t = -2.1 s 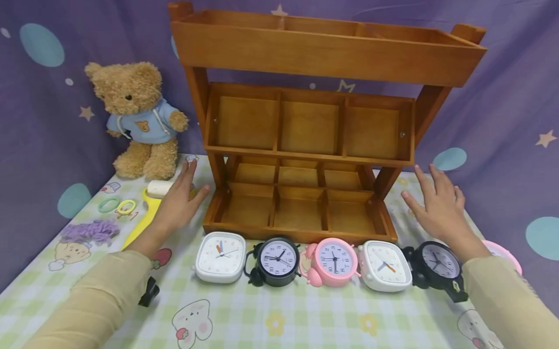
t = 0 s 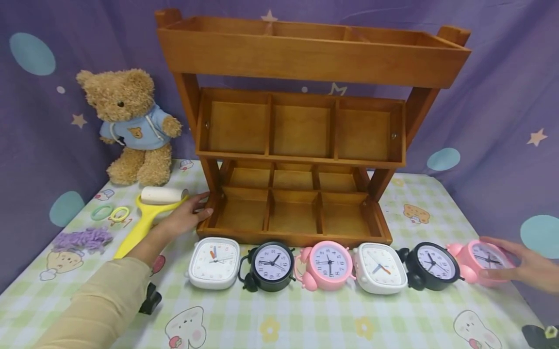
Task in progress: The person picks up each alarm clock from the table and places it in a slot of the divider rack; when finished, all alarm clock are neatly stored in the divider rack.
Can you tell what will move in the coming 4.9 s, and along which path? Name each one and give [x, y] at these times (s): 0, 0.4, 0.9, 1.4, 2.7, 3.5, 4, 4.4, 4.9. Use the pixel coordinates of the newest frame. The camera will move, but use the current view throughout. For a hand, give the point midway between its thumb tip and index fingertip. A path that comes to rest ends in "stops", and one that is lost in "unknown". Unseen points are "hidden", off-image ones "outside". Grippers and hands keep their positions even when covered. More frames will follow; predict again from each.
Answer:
pink twin-bell alarm clock: [485, 261] [484, 260] [497, 247] [475, 230] [338, 201] [265, 195] [244, 197] [241, 201] [241, 204]
right hand: [475, 253] [474, 253] [478, 239] [461, 221] [327, 197] [252, 192] [231, 195] stops

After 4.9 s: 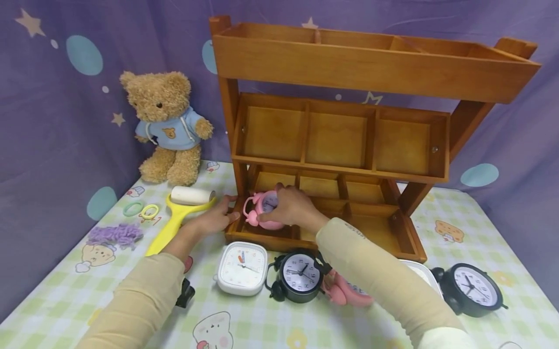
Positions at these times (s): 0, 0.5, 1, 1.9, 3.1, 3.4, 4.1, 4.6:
right hand: [260, 205] [258, 215] [259, 210] [285, 207] [385, 211] [414, 220] [461, 261] [460, 279]

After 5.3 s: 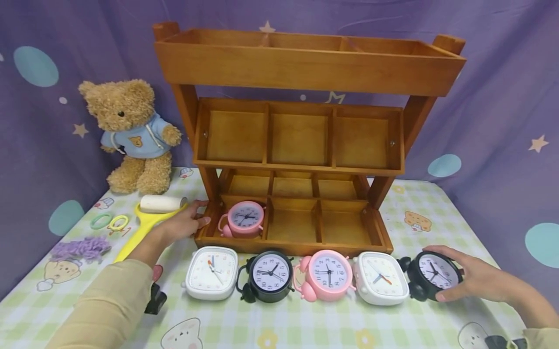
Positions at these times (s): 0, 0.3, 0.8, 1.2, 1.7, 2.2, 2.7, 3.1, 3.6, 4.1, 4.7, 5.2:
black twin-bell alarm clock: [435, 274] [437, 273] [443, 256] [409, 236] [355, 214] [318, 209] [299, 212] [293, 215] [292, 217] [293, 220] stops
right hand: [424, 270] [426, 266] [433, 249] [399, 233] [348, 211] [311, 207] [291, 210] [287, 212] [284, 215] [286, 218] [294, 210] [314, 211]

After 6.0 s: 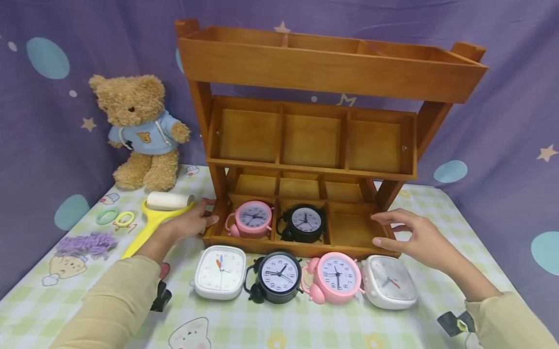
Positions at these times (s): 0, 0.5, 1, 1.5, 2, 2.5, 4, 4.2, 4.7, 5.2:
white square alarm clock: [390, 281] [390, 281] [390, 281] [391, 283] [392, 286] [395, 288] [367, 222] [362, 222] [357, 222] [355, 224]
right hand: [366, 231] [391, 255] [396, 275] [392, 282] [390, 286] [392, 286] [364, 221] [358, 221] [352, 222] [349, 223]

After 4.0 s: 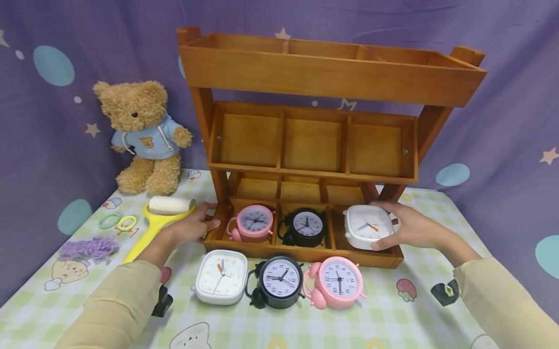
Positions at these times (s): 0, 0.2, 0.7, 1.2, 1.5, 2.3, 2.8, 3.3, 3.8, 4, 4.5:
white square alarm clock: [369, 226] [363, 225] [358, 226] [357, 228] [356, 228] [356, 229] stops
right hand: [365, 225] [360, 225] [353, 225] [351, 227] [351, 229] [353, 229] [353, 227] [358, 224] [356, 250] [355, 262] [346, 281]

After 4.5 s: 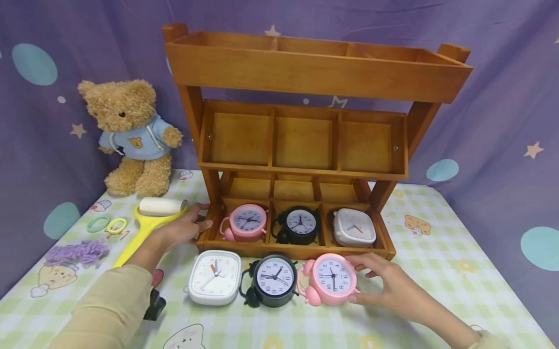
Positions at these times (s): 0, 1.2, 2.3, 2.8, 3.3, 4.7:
pink twin-bell alarm clock: [332, 278] [332, 281] [343, 284] [354, 267] [331, 223] [245, 131]
right hand: [339, 278] [328, 281] [330, 286] [342, 268] [320, 225] [237, 134]

